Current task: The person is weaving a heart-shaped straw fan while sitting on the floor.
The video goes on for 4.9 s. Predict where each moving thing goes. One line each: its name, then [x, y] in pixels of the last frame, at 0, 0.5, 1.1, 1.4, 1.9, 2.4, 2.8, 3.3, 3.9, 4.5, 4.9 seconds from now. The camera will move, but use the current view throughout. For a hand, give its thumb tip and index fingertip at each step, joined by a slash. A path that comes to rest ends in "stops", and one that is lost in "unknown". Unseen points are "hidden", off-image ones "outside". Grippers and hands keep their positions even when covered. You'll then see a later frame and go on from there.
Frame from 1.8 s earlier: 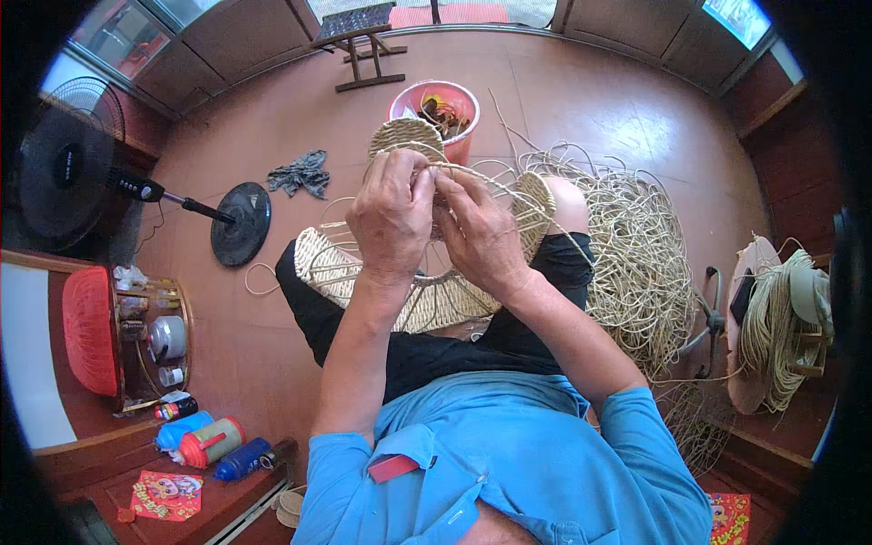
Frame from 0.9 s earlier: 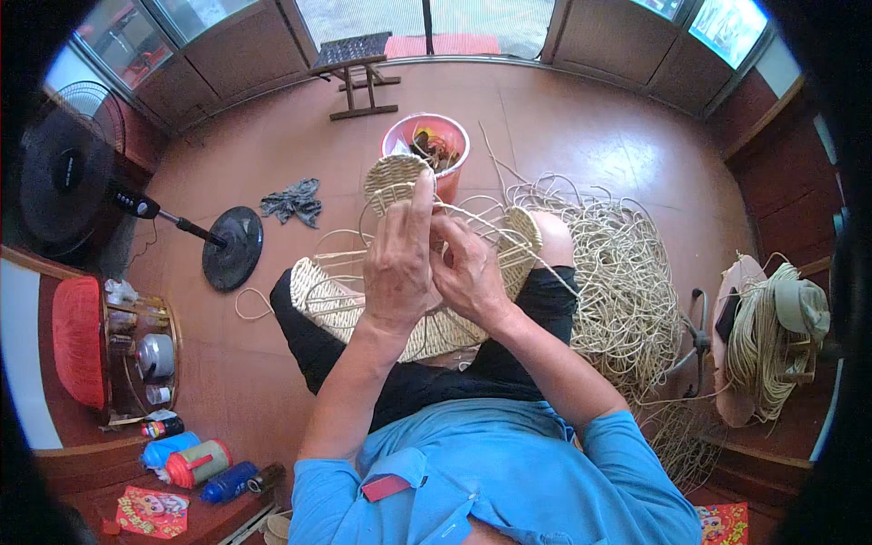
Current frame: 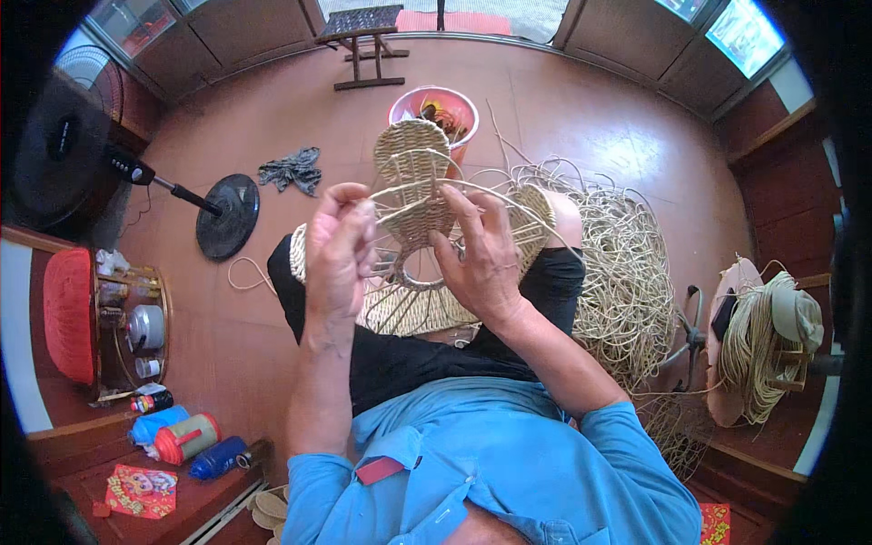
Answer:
straw weaving cord: [409, 200] [360, 162] [415, 107] [433, 119] [426, 165] [332, 216] [279, 232] [342, 206] [228, 243] [320, 210] [212, 325]
left hand: [371, 206]/[366, 192] [287, 146]/[291, 134] [370, 94]/[350, 77] [408, 179]/[397, 150] [382, 189]/[368, 189] [261, 231]/[257, 240] [177, 266]/[174, 279] [330, 212]/[326, 184] [127, 300]/[123, 308] [282, 217]/[280, 220] [112, 413]/[115, 426]
right hand: [441, 237]/[447, 189] [433, 242]/[417, 203] [430, 247]/[418, 194] [428, 246]/[416, 196] [430, 238]/[419, 196] [412, 217]/[408, 204] [373, 219]/[386, 216] [376, 213]/[384, 212] [367, 217]/[382, 225] [372, 214]/[384, 218] [367, 212]/[381, 215]

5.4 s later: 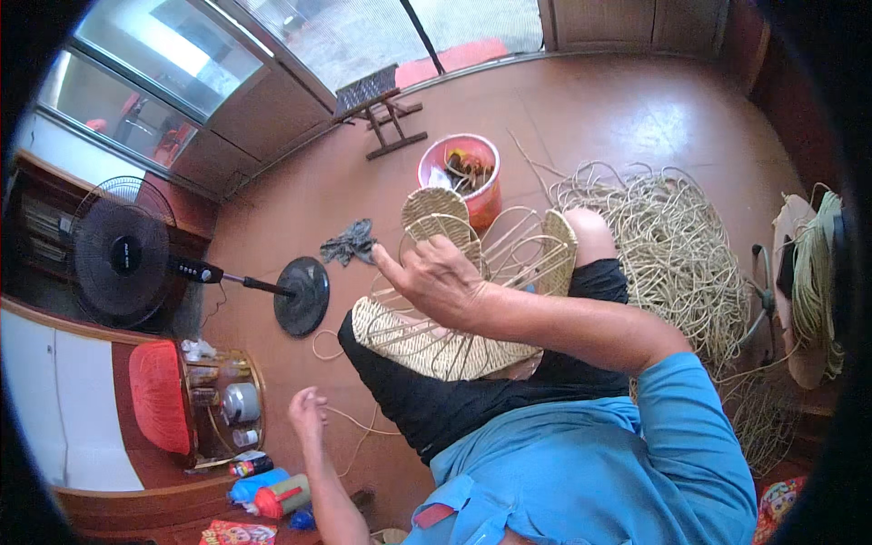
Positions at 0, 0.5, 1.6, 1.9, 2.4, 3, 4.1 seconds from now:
straw weaving cord: [352, 420] [327, 418] [469, 212] [405, 227] [422, 237] [464, 229] [460, 214]
left hand: [307, 393]/[311, 390] [353, 318]/[361, 310] [428, 270]/[432, 258] [436, 255]/[431, 250] [441, 261]/[438, 254] [447, 264]/[444, 251] [488, 245]/[478, 239]
right hand: [406, 275]/[381, 246] [404, 276]/[384, 232] [483, 216]/[486, 208] [458, 236]/[447, 205] [450, 245]/[409, 191] [483, 241]/[479, 217] [482, 217]/[471, 198]

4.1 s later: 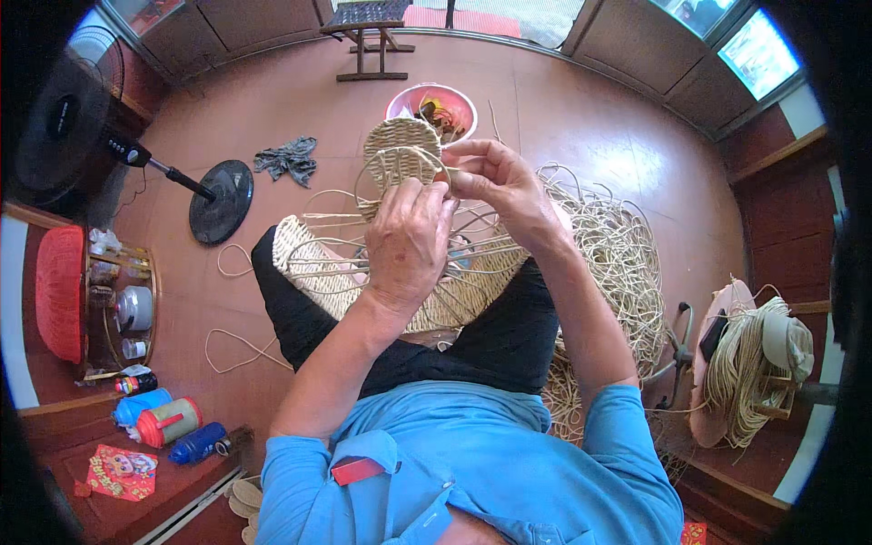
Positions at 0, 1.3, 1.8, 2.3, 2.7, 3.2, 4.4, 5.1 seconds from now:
straw weaving cord: [433, 161] [511, 181] [512, 157] [615, 262] [587, 310] [516, 252] [490, 168] [599, 237]
left hand: [452, 203]/[443, 193] [451, 207]/[459, 191] [455, 200]/[458, 189] [459, 202]/[466, 189] [450, 199]/[457, 187] [435, 181]/[428, 181] [467, 198]/[465, 187] [457, 197]/[456, 190]
right hand: [456, 172]/[450, 149] [624, 180]/[637, 160] [598, 168]/[590, 155] [750, 347]/[750, 342] [761, 382]/[763, 383] [639, 290]/[634, 278] [490, 177]/[470, 160] [709, 296]/[708, 301]

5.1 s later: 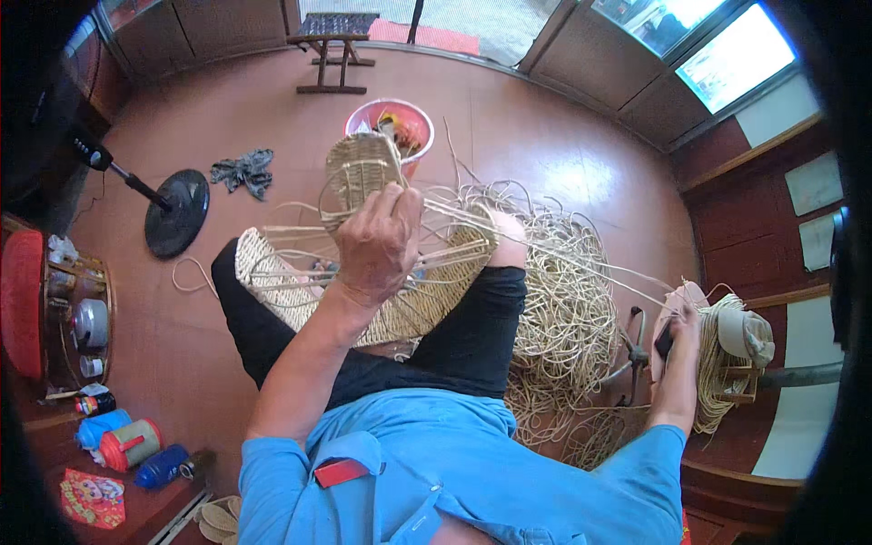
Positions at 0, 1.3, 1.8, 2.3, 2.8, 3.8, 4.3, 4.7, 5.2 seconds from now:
straw weaving cord: [552, 249] [487, 267] [461, 253] [464, 245] [469, 200] [458, 207] [460, 204] [451, 217] [445, 189]
left hand: [416, 210]/[416, 203] [397, 197]/[392, 194] [391, 199]/[383, 196] [381, 190]/[375, 185] [382, 183]/[383, 162] [371, 196]/[388, 136] [380, 205]/[398, 141] [372, 221]/[381, 196] [391, 214]/[391, 164]
right hand: [664, 299]/[663, 304] [656, 272]/[656, 270] [424, 292]/[416, 255] [399, 236]/[399, 190] [382, 229]/[385, 194] [381, 219]/[380, 199] [384, 215]/[382, 200] [382, 221]/[381, 205] [399, 221]/[408, 192]

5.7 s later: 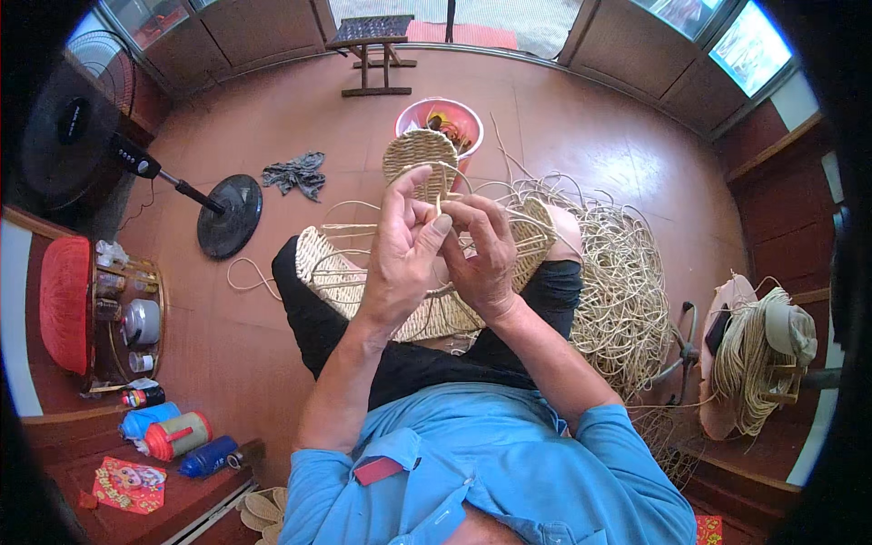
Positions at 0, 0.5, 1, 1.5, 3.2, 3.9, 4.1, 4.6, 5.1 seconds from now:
straw weaving cord: [470, 200] [385, 144] [437, 109] [442, 160] [345, 211] [226, 281] [208, 295] [350, 218] [211, 201]
left hand: [443, 212]/[426, 168] [334, 124]/[340, 103] [430, 119]/[404, 87] [404, 185]/[396, 157] [293, 224]/[289, 192] [121, 347]/[119, 336] [118, 359]/[114, 352] [343, 239]/[344, 215] [225, 248]/[224, 247]
right hand: [445, 226]/[448, 205] [430, 248]/[424, 199] [425, 251]/[427, 191] [423, 246]/[423, 193] [386, 215]/[398, 219] [379, 217]/[393, 224] stops

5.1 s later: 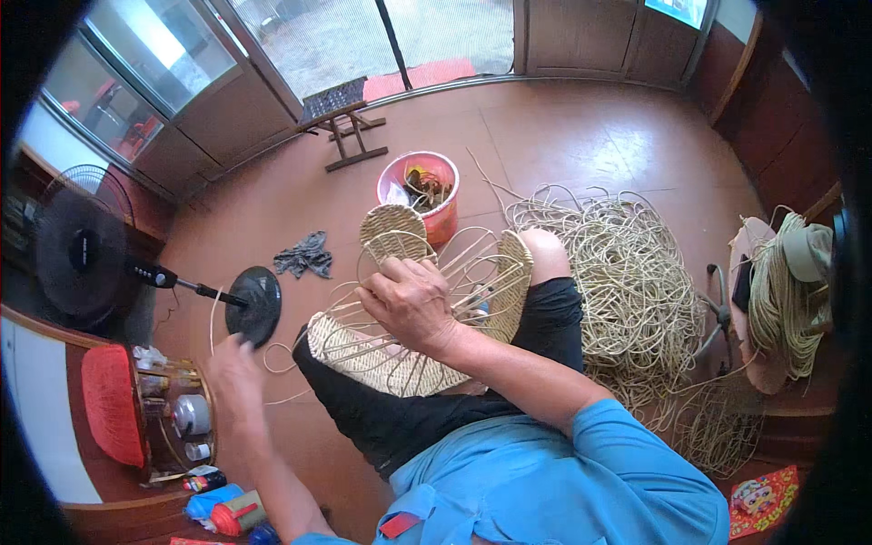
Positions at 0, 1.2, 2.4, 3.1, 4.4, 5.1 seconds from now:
straw weaving cord: [225, 307] [339, 273] [323, 304] [303, 380] [310, 435] [310, 435]
left hand: [247, 344]/[246, 343] [361, 285]/[374, 282] [293, 335]/[313, 349] [215, 478]/[217, 476] [353, 296]/[366, 283] [366, 290]/[381, 278]

